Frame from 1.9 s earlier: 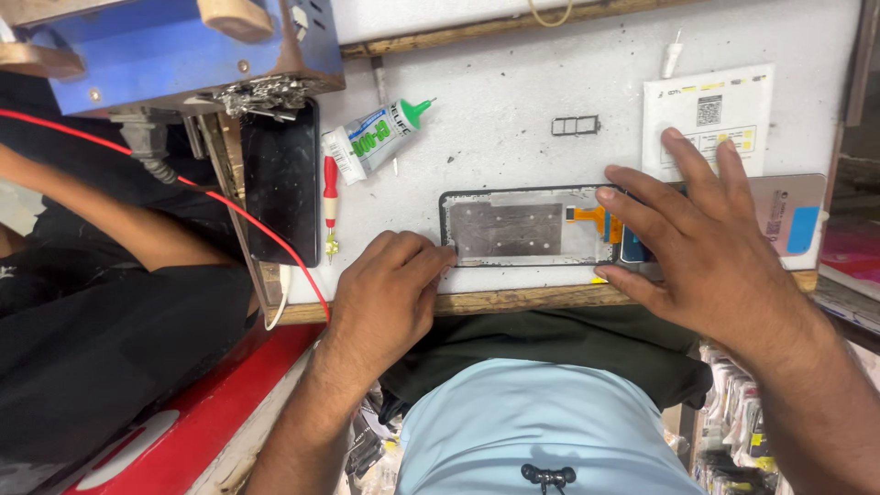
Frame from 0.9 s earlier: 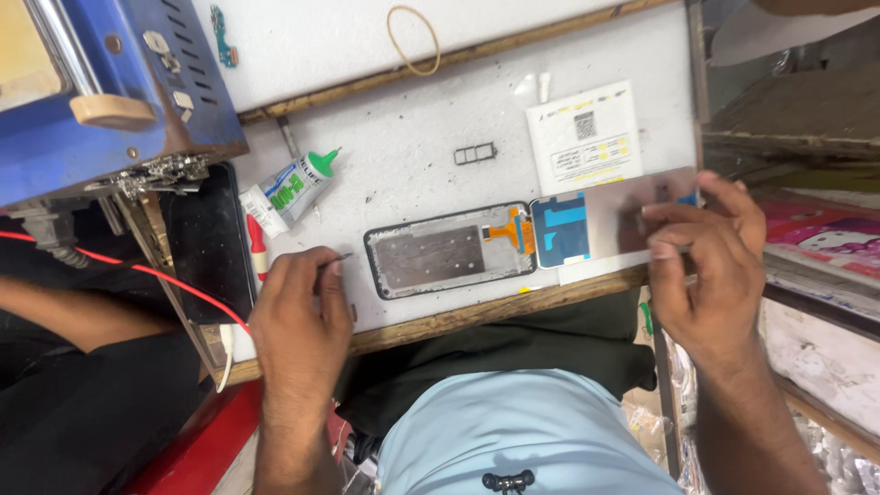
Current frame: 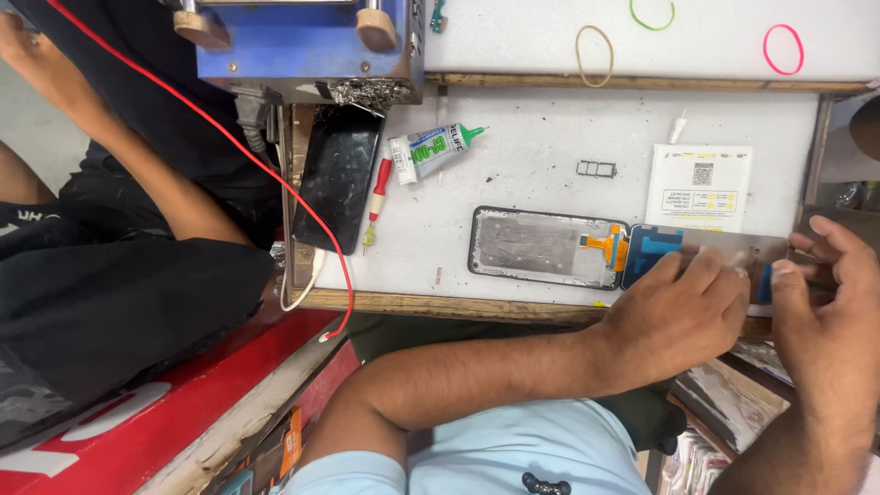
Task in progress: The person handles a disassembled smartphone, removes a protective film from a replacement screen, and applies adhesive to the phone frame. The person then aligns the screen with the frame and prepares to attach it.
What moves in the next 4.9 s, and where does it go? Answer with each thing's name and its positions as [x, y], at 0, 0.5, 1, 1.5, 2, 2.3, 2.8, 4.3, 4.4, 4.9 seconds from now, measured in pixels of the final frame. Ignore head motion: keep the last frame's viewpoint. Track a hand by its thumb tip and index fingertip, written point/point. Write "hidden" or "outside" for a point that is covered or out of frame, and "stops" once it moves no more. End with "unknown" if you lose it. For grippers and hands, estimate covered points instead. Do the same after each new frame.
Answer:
replacement phone screen: [705, 265] [698, 272] [705, 272] [572, 242] [452, 235] [473, 231] stops
left hand: [723, 307]/[723, 285] [731, 294]/[742, 262] [741, 302]/[761, 267] [559, 254]/[555, 230] [389, 243]/[394, 225] [425, 271]/[434, 232] [623, 247]/[625, 234] [449, 271]/[446, 265] [426, 248]/[423, 244] [408, 231]/[401, 226]
right hand: [774, 261]/[816, 219] [783, 263]/[788, 230] [787, 254]/[822, 216] [787, 276]/[799, 213] [648, 269]/[659, 225] [617, 297]/[647, 217] [615, 300]/[640, 224] [626, 300]/[634, 295] [614, 293]/[630, 279] [484, 253]/[448, 207]

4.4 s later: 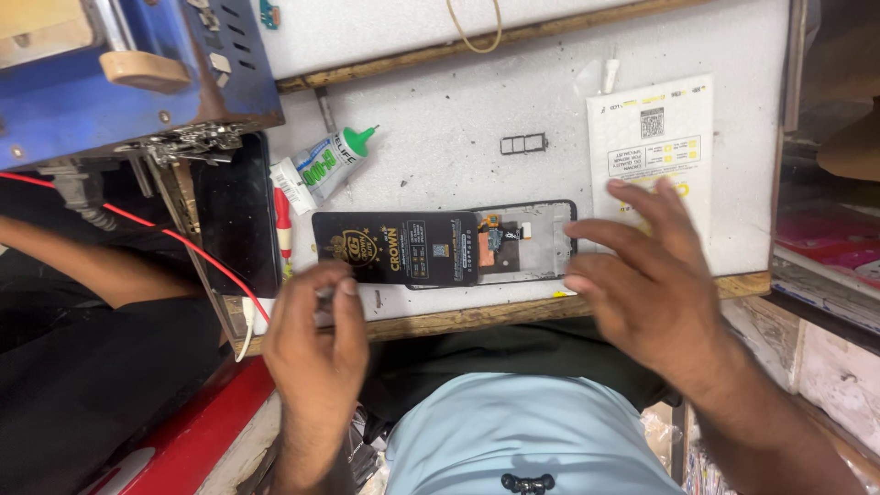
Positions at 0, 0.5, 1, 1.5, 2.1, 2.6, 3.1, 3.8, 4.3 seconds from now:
replacement phone screen: [396, 249] [390, 250] [592, 293] [688, 241] [667, 229] stops
left hand: [344, 280]/[340, 276] [320, 266]/[312, 262] [267, 326]/[257, 323] [491, 248]/[486, 231] [542, 218]/[536, 209] [542, 218]/[534, 210] [474, 219]/[464, 220] [489, 223]/[477, 224] [448, 222]/[441, 223]
right hand: [562, 286]/[576, 268] [407, 273]/[347, 237] [555, 334]/[634, 229] [784, 253]/[838, 138] [564, 296]/[588, 198] [542, 296]/[552, 193] stops

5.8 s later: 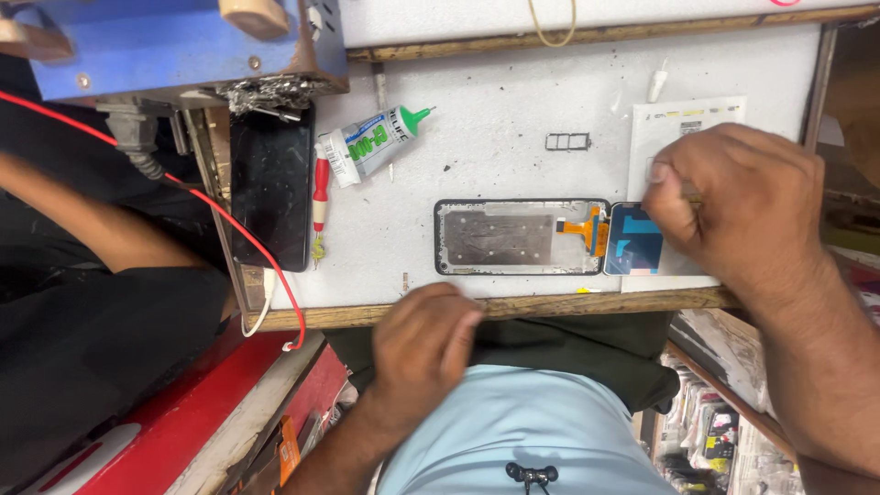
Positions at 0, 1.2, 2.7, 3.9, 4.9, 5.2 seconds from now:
replacement phone screen: [681, 239] [684, 243] [506, 274] [420, 195] [455, 210] [455, 210]
disassembled phone frame: [521, 237] [521, 237] [509, 239] [605, 225] [615, 235] [615, 235]
left hand: [471, 310]/[469, 305] [411, 291]/[420, 263] [467, 311]/[476, 304] [339, 198]/[317, 144] [616, 261]/[648, 238] [709, 238]/[717, 222]
right hand: [653, 148]/[671, 170] [706, 288]/[725, 212] [469, 248]/[464, 206] [687, 261]/[700, 196] [748, 258]/[748, 263] [687, 288]/[757, 228]

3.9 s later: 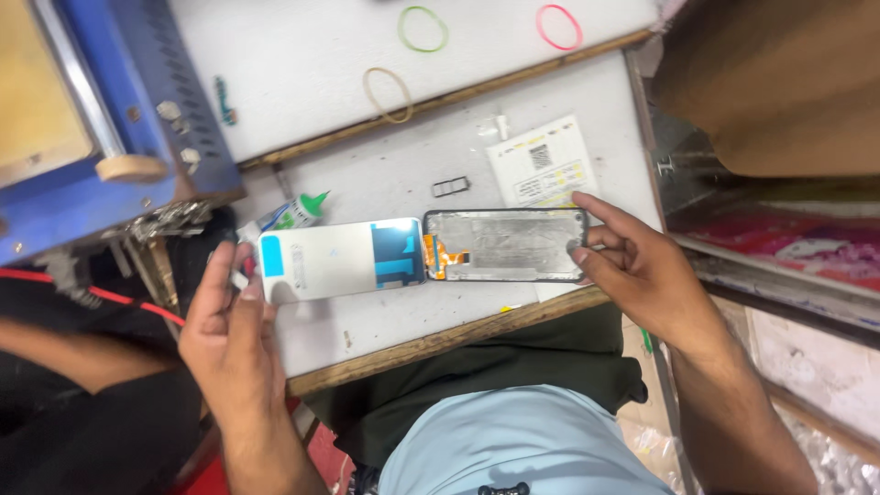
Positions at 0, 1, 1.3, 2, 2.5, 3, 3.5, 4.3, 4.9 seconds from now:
replacement phone screen: [341, 260] [360, 269] stops
left hand: [253, 286]/[227, 245] [492, 281]/[504, 256] [576, 238]/[578, 223] [582, 229]/[578, 218] [584, 231]/[579, 224] [564, 229]/[564, 217] [584, 230]/[574, 223] [570, 218]/[556, 223] [309, 310]/[301, 311]
right hand: [577, 259]/[573, 200] [622, 245]/[625, 248] [583, 283]/[617, 218] [572, 294]/[595, 224] [574, 294]/[593, 224] [574, 294]/[600, 217] [573, 299]/[596, 217] [567, 296]/[594, 215] [520, 320]/[527, 238]

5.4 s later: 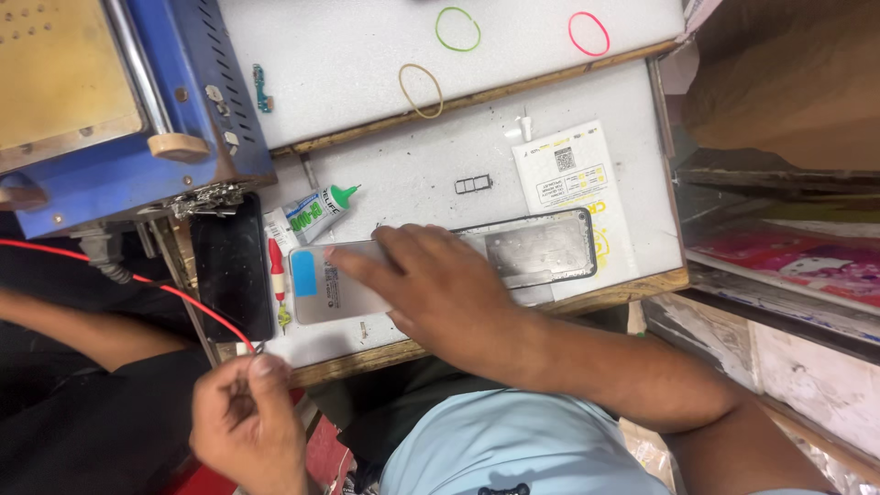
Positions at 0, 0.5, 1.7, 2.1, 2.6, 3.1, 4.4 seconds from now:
replacement phone screen: [369, 279] [622, 244] [562, 243] stops
disassembled phone frame: [523, 252] [509, 257] [473, 259] stops
thin metal blade: [259, 349] [450, 283] [446, 241] [462, 230] hidden hidden hidden
left hand: [265, 357]/[260, 362] [448, 289]/[446, 276] [442, 254]/[436, 248] [463, 241]/[453, 235] [408, 245]/[399, 257] [378, 339]/[379, 328] [362, 329]/[362, 310]
right hand: [395, 309]/[337, 249] [619, 280]/[685, 166] [512, 299]/[496, 214] [512, 304]/[499, 216] [513, 299]/[503, 213] [478, 330]/[468, 261] [721, 168]/[691, 186]

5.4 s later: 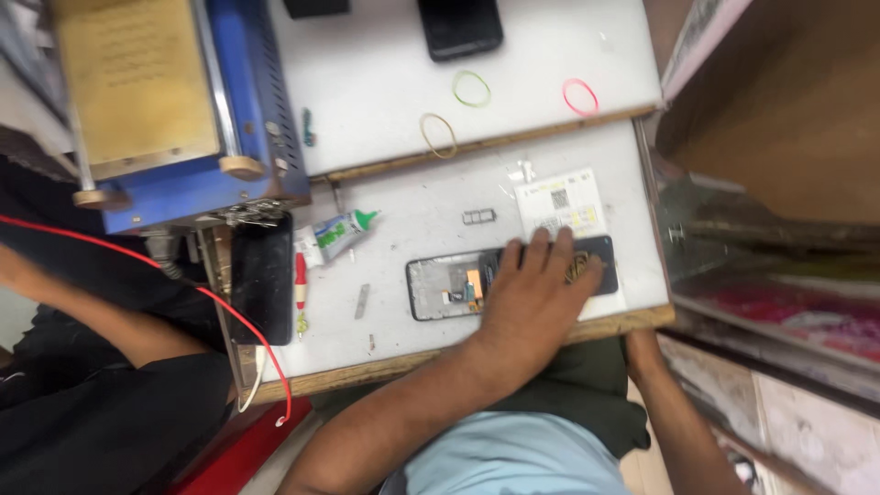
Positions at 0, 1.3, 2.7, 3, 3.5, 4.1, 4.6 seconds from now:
replacement phone screen: [550, 272] [490, 273] [408, 299] [457, 276] [608, 291] [580, 289] [567, 276]
disassembled phone frame: [470, 283] [460, 279] [394, 278] [405, 287] [442, 295] [432, 294] [444, 282]
left hand: [570, 293]/[593, 259] [502, 317]/[509, 245] [387, 338]/[394, 320] [336, 329]/[384, 311] [393, 363]/[404, 347] [374, 317]/[352, 289] [428, 325]/[420, 266]
right hand: [626, 300]/[617, 287] [537, 309]/[589, 209] [427, 336]/[369, 276] [463, 325]/[441, 243] [584, 328]/[639, 221] [652, 288]/[640, 228] [650, 267]/[653, 217]

